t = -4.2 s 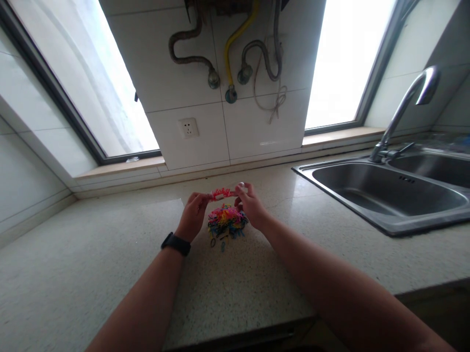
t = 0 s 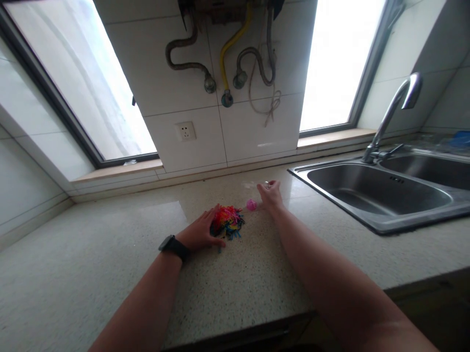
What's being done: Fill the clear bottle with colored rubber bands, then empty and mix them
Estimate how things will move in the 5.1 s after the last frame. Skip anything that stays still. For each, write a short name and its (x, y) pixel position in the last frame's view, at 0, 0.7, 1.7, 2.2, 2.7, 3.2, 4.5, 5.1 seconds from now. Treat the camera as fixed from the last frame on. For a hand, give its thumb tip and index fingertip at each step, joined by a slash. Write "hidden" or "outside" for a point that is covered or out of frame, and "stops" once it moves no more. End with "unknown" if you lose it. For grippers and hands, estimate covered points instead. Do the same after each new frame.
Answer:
pile of colored rubber bands: (228, 221) (229, 219) (219, 213) (221, 220) (220, 217) (218, 211) (218, 215) (218, 222)
left hand: (223, 243)/(219, 205) (229, 229)/(229, 211) (216, 215)/(216, 198) (218, 217)/(217, 203) (218, 228)/(218, 217) (213, 210)/(215, 200) (216, 219)/(219, 206) (211, 206)/(213, 197)

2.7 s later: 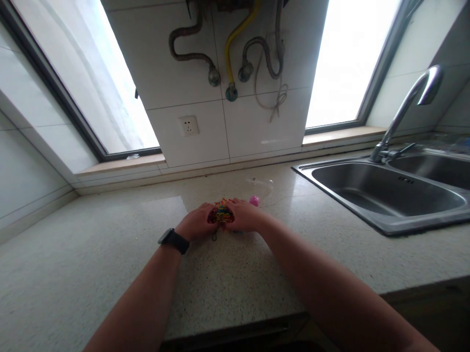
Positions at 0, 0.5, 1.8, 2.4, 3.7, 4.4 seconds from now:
left hand: (220, 224)/(220, 213) (215, 206)/(217, 196) (218, 214)/(221, 202) (213, 202)/(215, 193) (216, 203)/(218, 200) (212, 197)/(213, 205)
right hand: (225, 227)/(225, 208) (224, 203)/(222, 194) (226, 214)/(221, 203) (225, 205)/(217, 194) (222, 202)/(221, 196) (227, 192)/(223, 195)

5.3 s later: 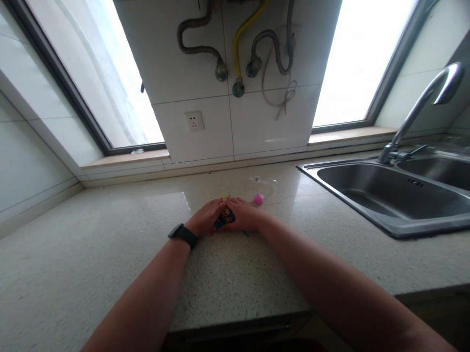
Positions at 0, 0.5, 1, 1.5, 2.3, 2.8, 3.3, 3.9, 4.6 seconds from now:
pile of colored rubber bands: (225, 215) (225, 212) (225, 207) (228, 214) (217, 215) (215, 209) (214, 214) (211, 214) (218, 212)
right hand: (221, 232)/(220, 206) (222, 213)/(217, 206) (227, 195)/(226, 199) (230, 193)/(226, 193) (214, 227)/(216, 210) (216, 211)/(216, 205) (212, 205)/(210, 193) (209, 219)/(209, 214) (217, 223)/(217, 198)

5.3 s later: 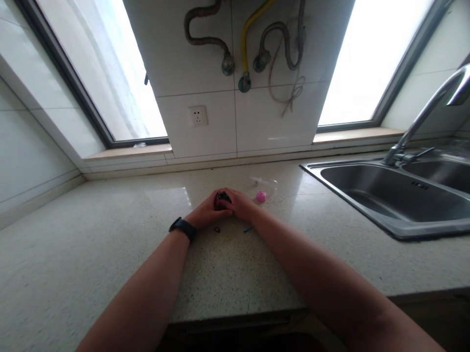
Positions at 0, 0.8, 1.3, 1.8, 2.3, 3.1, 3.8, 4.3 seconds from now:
left hand: (231, 210)/(230, 192) (226, 205)/(222, 189) (220, 196)/(220, 191) (217, 191)/(218, 194) (215, 195)/(218, 193) (222, 212)/(224, 201) (221, 199)/(222, 196) (214, 188)/(218, 189)
right hand: (220, 202)/(218, 197) (221, 194)/(217, 188) (225, 195)/(220, 187) (228, 185)/(227, 188) (231, 188)/(226, 187) (225, 220)/(223, 199) (226, 200)/(227, 196) (229, 185)/(226, 190)

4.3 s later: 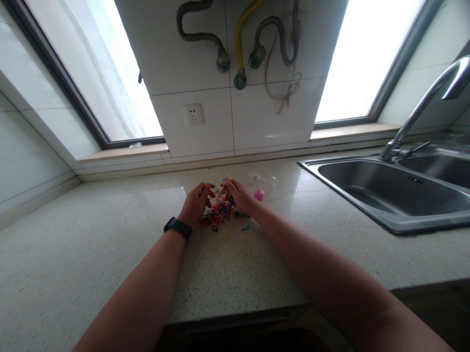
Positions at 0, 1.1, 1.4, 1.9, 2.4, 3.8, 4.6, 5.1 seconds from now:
pile of colored rubber bands: (222, 204) (216, 210) (218, 202) (221, 203) (210, 213) (226, 201) (226, 211) (222, 210)
left hand: (211, 187)/(215, 188) (210, 190)/(219, 192) (211, 189)/(219, 192) (207, 187)/(217, 191) (188, 182)/(205, 187) (196, 183)/(207, 193) (200, 183)/(210, 193) (218, 196)/(223, 197)
right hand: (227, 183)/(223, 189) (216, 221)/(215, 209) (217, 206)/(217, 200) (225, 184)/(220, 183) (206, 228)/(201, 205) (229, 187)/(223, 182) (226, 187)/(219, 183) (223, 228)/(218, 196)

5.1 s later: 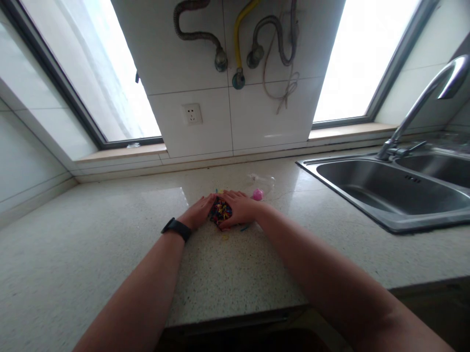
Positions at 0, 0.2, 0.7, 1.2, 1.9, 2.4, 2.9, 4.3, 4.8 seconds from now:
pile of colored rubber bands: (221, 210) (221, 209) (220, 201) (219, 196) (220, 200) (221, 202) (221, 205) (222, 211) (222, 211)
left hand: (216, 197)/(222, 197) (218, 197)/(226, 197) (228, 217)/(229, 200) (227, 208)/(223, 188) (215, 199)/(218, 187) (214, 191)/(215, 193) (209, 188)/(215, 193) (204, 190)/(211, 186) (194, 203)/(197, 194)
right hand: (222, 229)/(217, 196) (220, 223)/(216, 199) (223, 205)/(217, 193) (220, 193)/(218, 188) (226, 194)/(220, 186) (226, 187)/(224, 189) (226, 189)/(223, 186) (242, 179)/(237, 183) (231, 199)/(230, 195)

